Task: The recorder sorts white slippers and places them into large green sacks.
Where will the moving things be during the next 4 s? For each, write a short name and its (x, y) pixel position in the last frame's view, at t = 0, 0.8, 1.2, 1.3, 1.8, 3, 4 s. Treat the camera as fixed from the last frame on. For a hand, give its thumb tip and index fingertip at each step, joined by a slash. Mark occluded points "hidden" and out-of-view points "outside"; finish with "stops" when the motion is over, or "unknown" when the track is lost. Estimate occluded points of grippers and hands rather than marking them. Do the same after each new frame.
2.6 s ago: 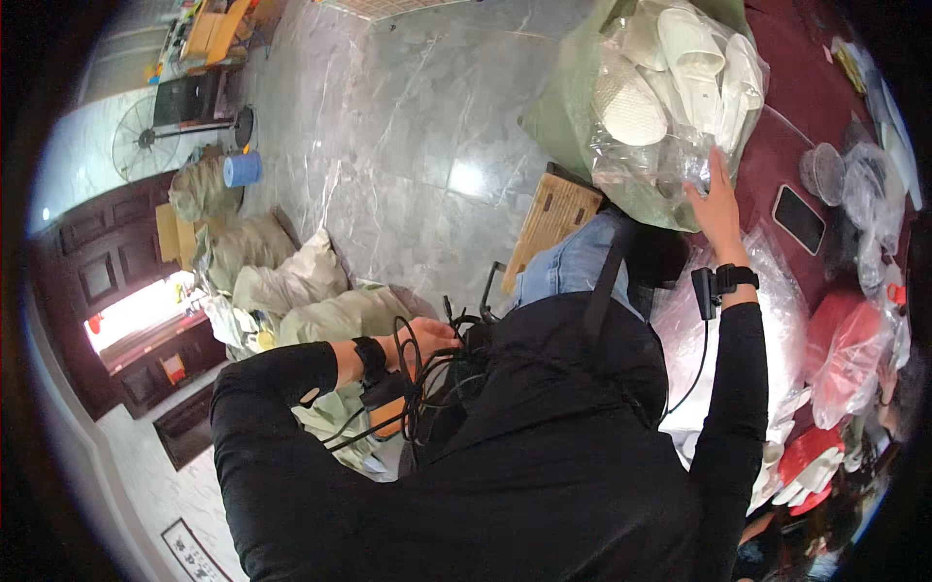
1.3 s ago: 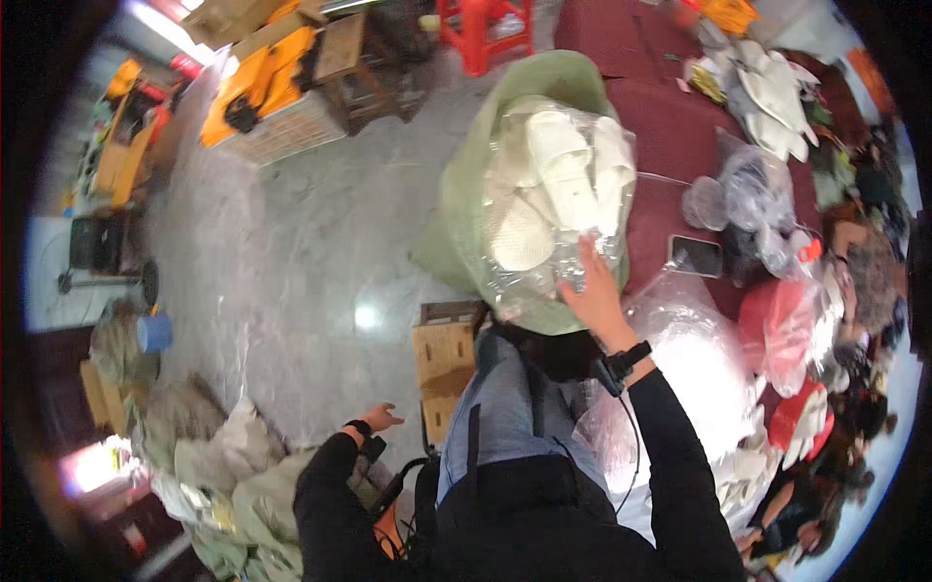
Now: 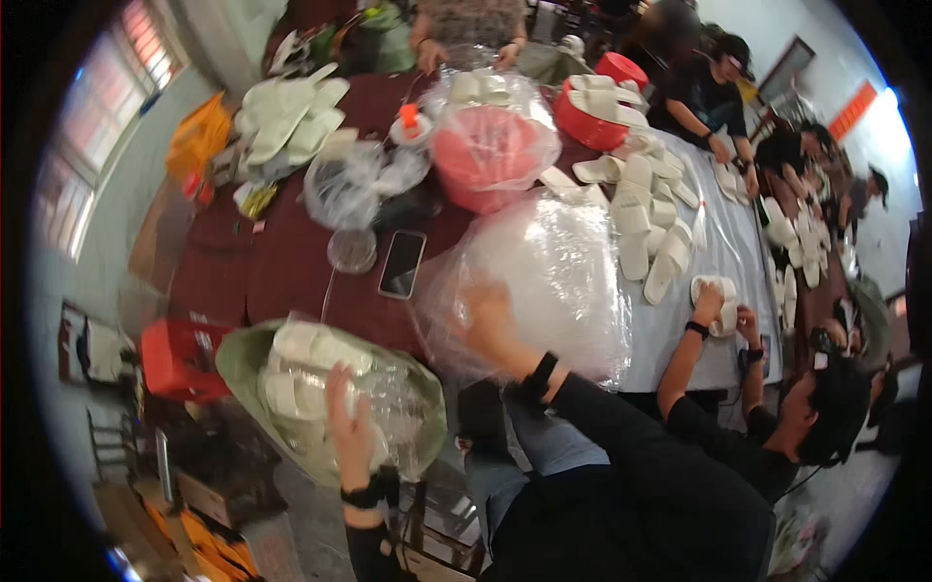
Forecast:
stack of clear plastic bags: (532, 291) (534, 288) (539, 281) (536, 279) (553, 291) (531, 292) (526, 284)
left hand: (366, 397)/(354, 373) (479, 274)/(455, 254) (471, 271)/(460, 260) (477, 271)/(462, 258) (486, 259)/(477, 267) (486, 263)/(480, 272) (472, 278)/(467, 278)
right hand: (456, 322)/(460, 282) (565, 287)/(577, 283) (598, 274)/(596, 267) (606, 264)/(603, 259) (653, 307)/(648, 307) (581, 281)/(566, 288) (567, 288)/(591, 294)

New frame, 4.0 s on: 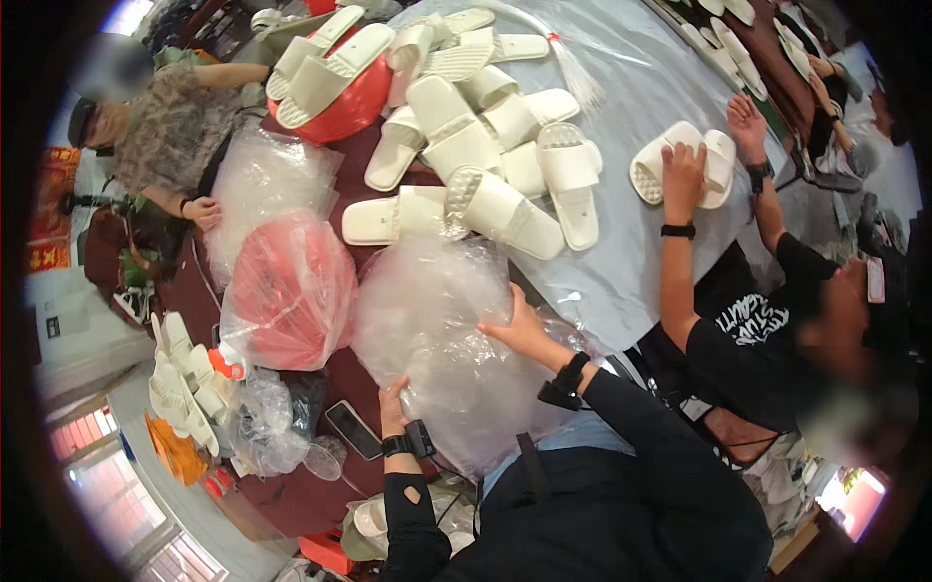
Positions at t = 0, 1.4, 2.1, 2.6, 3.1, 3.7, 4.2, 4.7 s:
green woven sack filled with white slippers: (415, 521) (415, 521) (415, 521) (415, 521) (415, 521) (415, 521) (426, 511) (434, 520)
stack of clear plastic bags: (449, 342) (480, 324) (474, 323) (471, 317) (451, 348) (464, 341) stops
red twine roll in a clear bag: (288, 288) (288, 292) (289, 285) (289, 284) (303, 302) stops
left hand: (407, 378)/(406, 370) (351, 340)/(333, 331) (328, 342)/(324, 333) (344, 340)/(336, 330) (452, 477)/(431, 459) (511, 528)/(492, 526) (433, 538)/(418, 550) (446, 554)/(445, 549)
right hand: (484, 326)/(515, 284) (387, 353)/(372, 326) (379, 340)/(370, 322) (378, 337)/(369, 313) (454, 444)/(436, 432) (475, 472)/(473, 458) (479, 437)/(481, 428) (488, 466)/(478, 459)

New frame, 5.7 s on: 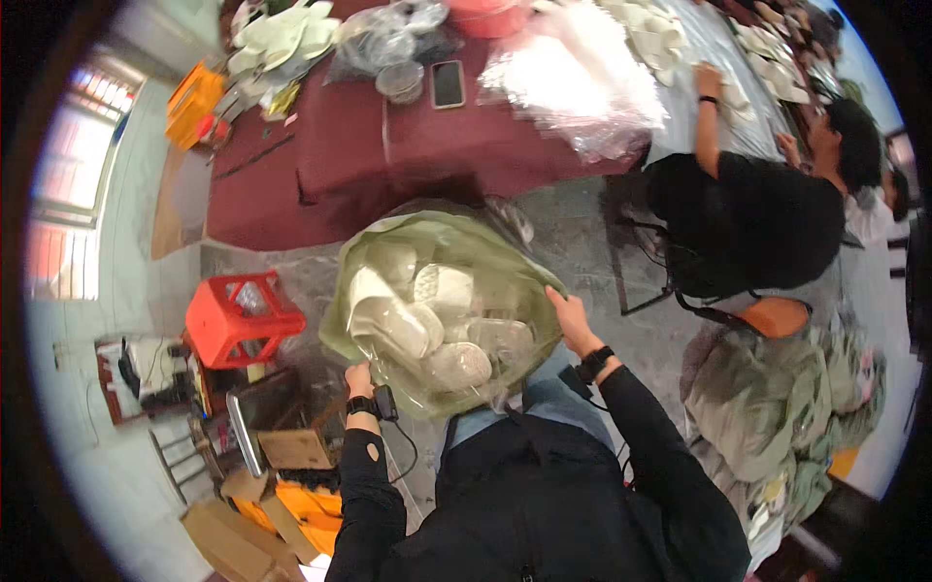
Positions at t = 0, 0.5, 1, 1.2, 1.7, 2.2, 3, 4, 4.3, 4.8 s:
green woven sack filled with white slippers: (444, 313) (435, 294) (448, 316) (455, 317) (458, 355) (434, 362) (463, 353) (454, 298) (477, 294) (444, 278)
bagged pair of white slippers: (510, 221) (510, 221) (510, 221) (510, 221) (510, 221) (510, 221) (541, 229) (472, 302) (421, 309) (421, 309)
left hand: (368, 359)/(361, 358) (408, 324)/(389, 325) (409, 393)/(396, 392) (414, 388)/(408, 392) (424, 380)/(418, 380) (407, 363)/(402, 366) (411, 400)/(408, 406) (399, 350)/(391, 349) (436, 353)/(429, 339) (376, 343)/(372, 342)
right hand: (546, 292)/(542, 300) (455, 358)/(458, 353) (504, 383)/(485, 376) (528, 371)/(505, 369) (566, 262)/(557, 250) (545, 278)/(540, 279) (588, 233)/(586, 233) (458, 363)/(459, 341) (426, 369)/(426, 368) (397, 367)/(400, 360)

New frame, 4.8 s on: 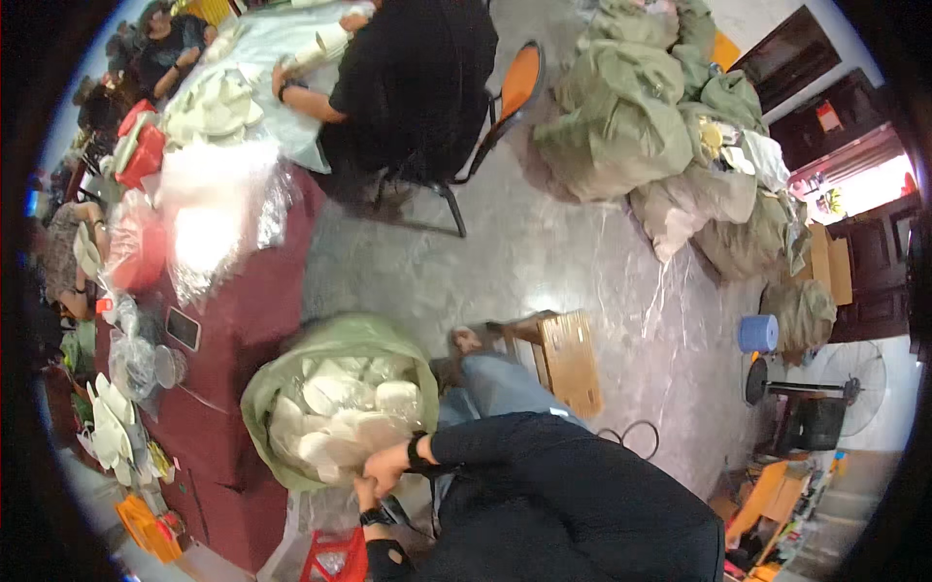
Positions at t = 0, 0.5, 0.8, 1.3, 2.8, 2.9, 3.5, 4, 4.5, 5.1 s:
green woven sack filled with white slippers: (341, 403) (343, 417) (353, 406) (437, 381) (688, 191) (680, 200) (699, 173) stops
left hand: (374, 483)/(375, 485) (385, 475)/(377, 465) (361, 446)/(355, 436) (385, 430)/(378, 422) (667, 202)/(662, 201) (659, 190)/(656, 186) (570, 68)/(565, 71) (503, 59)/(501, 60) (538, 7)/(535, 12) outside
right hand: (377, 488)/(377, 481) (367, 342)/(368, 337) (394, 346)/(396, 353) (515, 333)/(509, 339) (665, 210)/(668, 218) (669, 212)/(672, 219) (630, 111)/(624, 112) (595, 56)/(592, 61) (587, 28)/(588, 36) (624, 21)/(629, 29)

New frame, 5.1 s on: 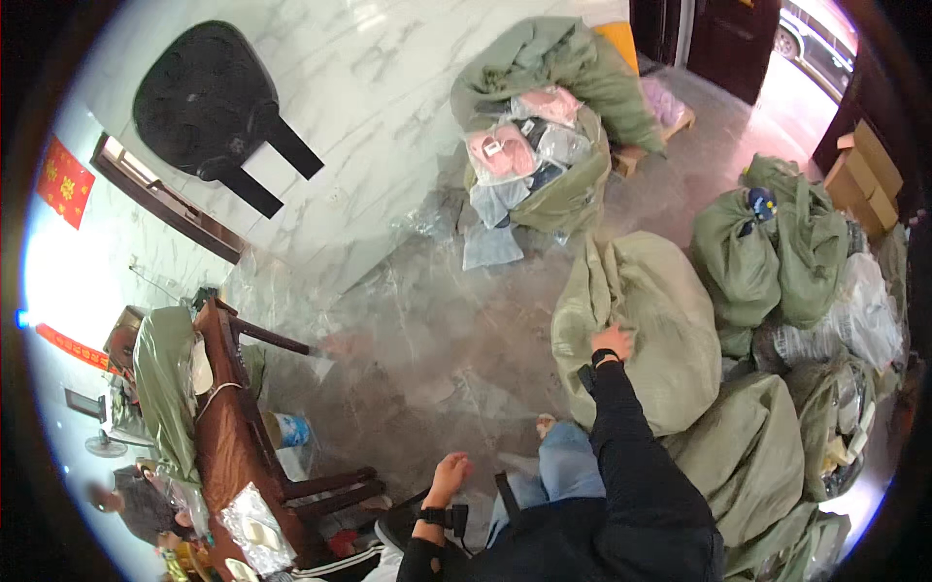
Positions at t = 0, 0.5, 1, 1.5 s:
large green woven sack with a loose top: (636, 332) (610, 304) (607, 328) (594, 336)
left hand: (467, 457)/(469, 454) (522, 330)/(514, 319) (499, 296)/(502, 314) (491, 286)/(500, 303)
right hand: (599, 331)/(617, 332) (492, 355)/(495, 345) (577, 384)/(611, 378) (608, 475)/(597, 469)

